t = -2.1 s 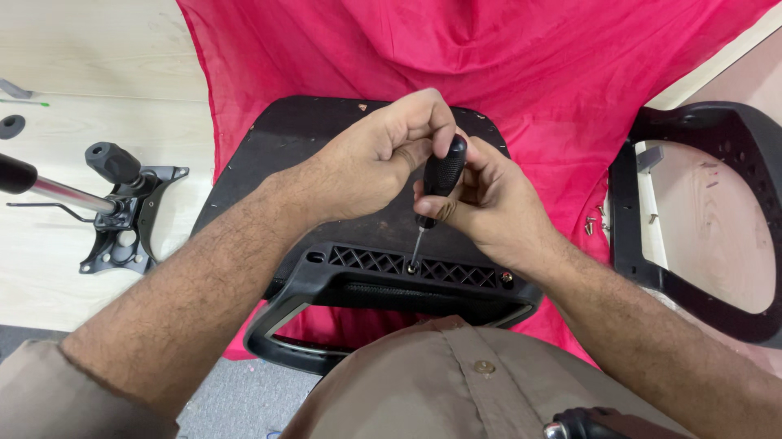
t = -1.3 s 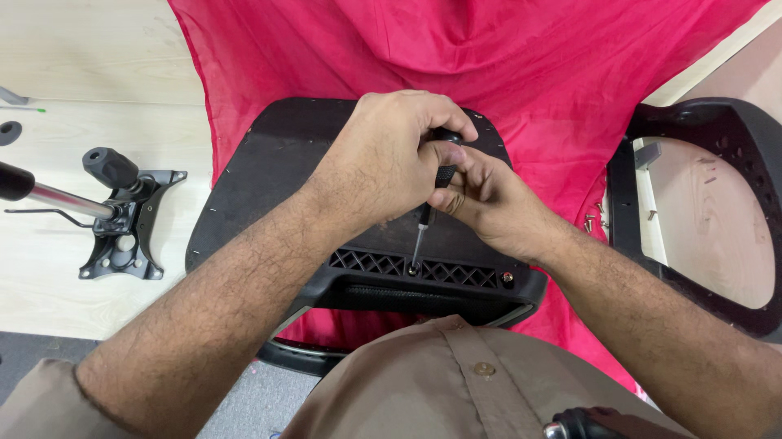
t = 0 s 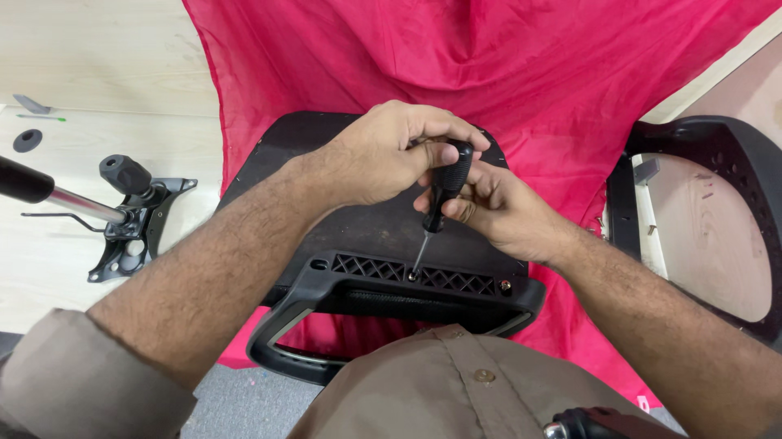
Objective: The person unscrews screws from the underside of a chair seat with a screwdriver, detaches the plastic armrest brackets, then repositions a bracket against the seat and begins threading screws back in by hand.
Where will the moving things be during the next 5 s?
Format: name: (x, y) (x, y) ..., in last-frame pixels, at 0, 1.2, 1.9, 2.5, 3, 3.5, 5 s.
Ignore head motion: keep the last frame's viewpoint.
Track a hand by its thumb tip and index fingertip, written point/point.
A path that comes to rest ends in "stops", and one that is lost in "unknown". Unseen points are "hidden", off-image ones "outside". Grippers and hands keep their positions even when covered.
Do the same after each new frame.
black-handled screwdriver: (437, 207) (424, 207) (421, 209) (433, 208) (429, 205) (420, 207) (420, 206)
left hand: (455, 154)/(486, 145) (448, 148)/(466, 154) (476, 170)/(415, 157) (445, 147)/(470, 144) (447, 149)/(452, 140) (459, 155)/(424, 138) (435, 158)/(445, 144)
right hand: (439, 203)/(423, 188) (423, 205)/(412, 191) (402, 215)/(418, 203) (436, 202)/(432, 162) (428, 202)/(416, 179) (408, 202)/(417, 184) (413, 212)/(411, 191)

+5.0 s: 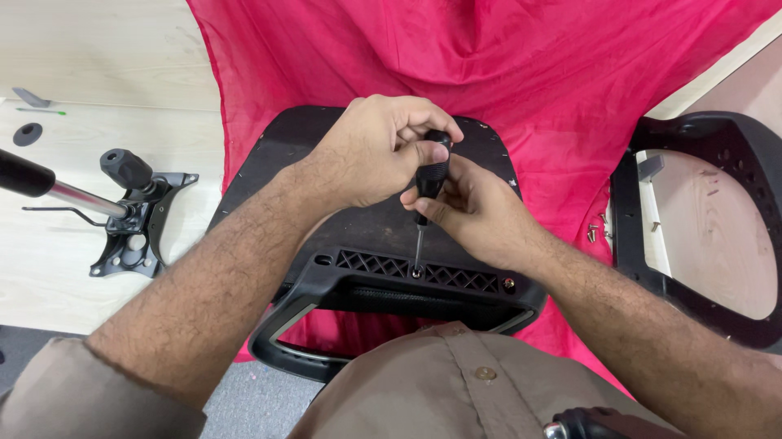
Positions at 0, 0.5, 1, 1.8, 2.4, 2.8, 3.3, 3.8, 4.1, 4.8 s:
left hand: (443, 152)/(454, 139) (467, 160)/(410, 154) (444, 151)/(467, 147) (468, 147)/(428, 132) (462, 153)/(454, 143) (468, 152)/(423, 145) (459, 161)/(488, 150) (468, 163)/(419, 149) (479, 156)/(420, 141) (463, 161)/(439, 147)
right hand: (419, 207)/(417, 186) (419, 202)/(424, 185) (422, 202)/(409, 189) (412, 210)/(420, 202) (428, 206)/(415, 191) (416, 209)/(436, 190) (419, 209)/(426, 193) (409, 218)/(412, 205) (405, 217)/(428, 207) (428, 213)/(417, 191)

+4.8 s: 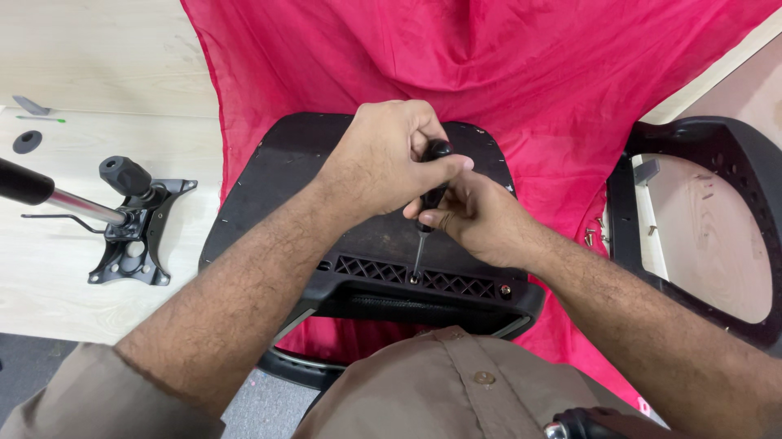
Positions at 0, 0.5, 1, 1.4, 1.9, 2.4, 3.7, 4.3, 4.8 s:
black-handled screwdriver: (429, 207) (420, 213) (425, 205) (414, 194) (419, 201) (421, 199) (409, 198) (401, 197) (400, 197)
small metal screw: (414, 279) (411, 275) (406, 274) (396, 267) (393, 273) stops
left hand: (458, 164)/(434, 149) (466, 168)/(398, 169) (367, 271)/(385, 297) (379, 258)/(386, 275) (375, 261)/(389, 277) (375, 264)/(390, 282) stops
right hand: (424, 215)/(413, 194) (408, 208)/(424, 179) (404, 175)/(428, 161) (403, 162)/(420, 145) (411, 149)/(402, 117) (428, 123)/(431, 119) (420, 117)/(404, 135) (421, 118)/(401, 120) (414, 132)/(399, 121)

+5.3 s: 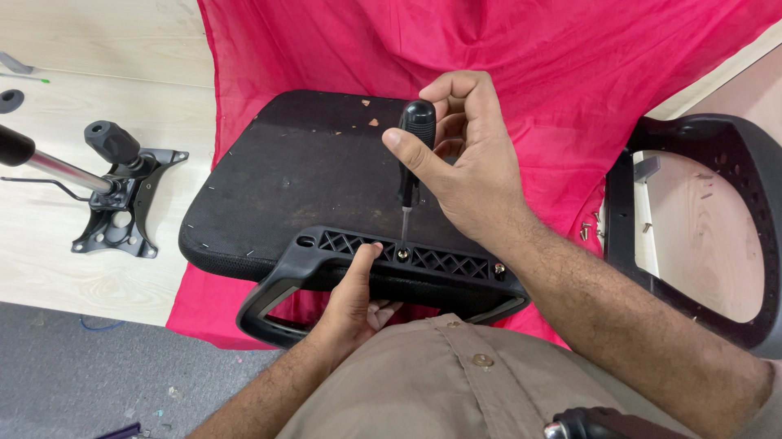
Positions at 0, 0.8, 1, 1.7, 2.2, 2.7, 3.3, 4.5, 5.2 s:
black-handled screwdriver: (411, 177) (424, 176) stops
right hand: (400, 132)/(425, 97) (421, 131)/(441, 96) (422, 124)/(440, 98) (428, 126)/(434, 100) (433, 118)/(438, 95) (427, 130)/(433, 102) (436, 131)/(445, 103) (445, 115)/(439, 90) (435, 124)/(446, 98)

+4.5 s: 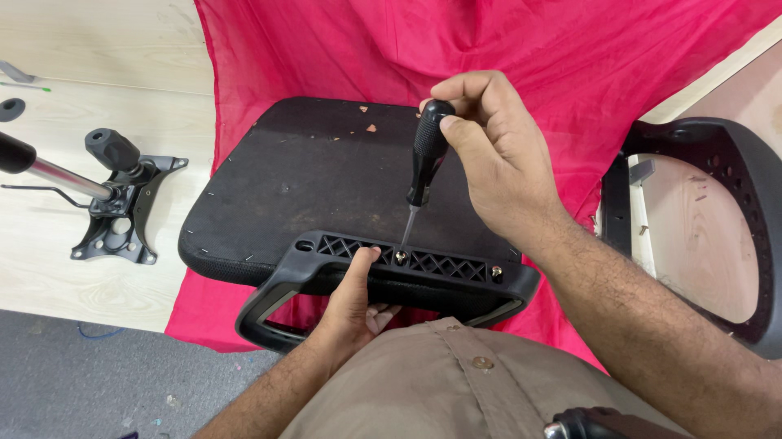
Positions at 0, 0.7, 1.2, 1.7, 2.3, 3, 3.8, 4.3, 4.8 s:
right hand: (442, 118)/(437, 94) (432, 127)/(443, 101) (424, 139)/(442, 103) (430, 134)/(438, 95) (438, 131)/(440, 94) (430, 133)/(446, 94) (418, 146)/(431, 99) (413, 142)/(436, 99) (414, 132)/(429, 99)

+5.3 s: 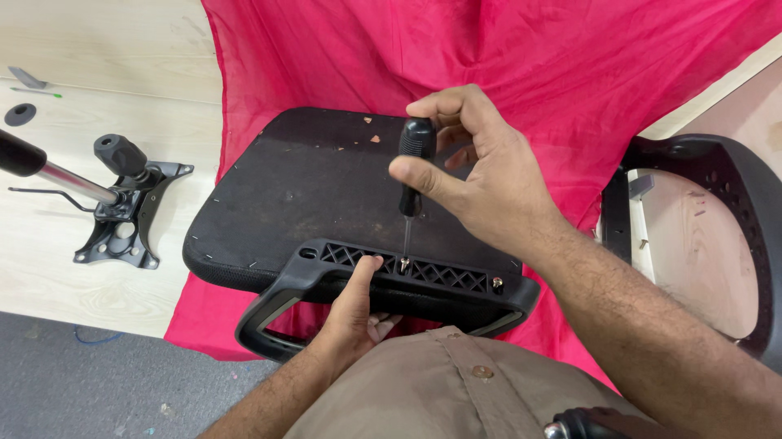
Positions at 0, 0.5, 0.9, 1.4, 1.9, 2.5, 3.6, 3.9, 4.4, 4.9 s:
black-handled screwdriver: (412, 189) (419, 189) (421, 187) (429, 188) (425, 187) (428, 186) (418, 189) (422, 188) (493, 147) (467, 265)
right hand: (405, 167)/(420, 116) (405, 159)/(414, 119) (416, 159)/(439, 112) (422, 153)/(450, 115) (421, 150)/(442, 110) (435, 145)/(448, 112) (419, 159)/(436, 116) (434, 155)/(443, 109) (442, 100)/(466, 70) (396, 273)/(407, 263)

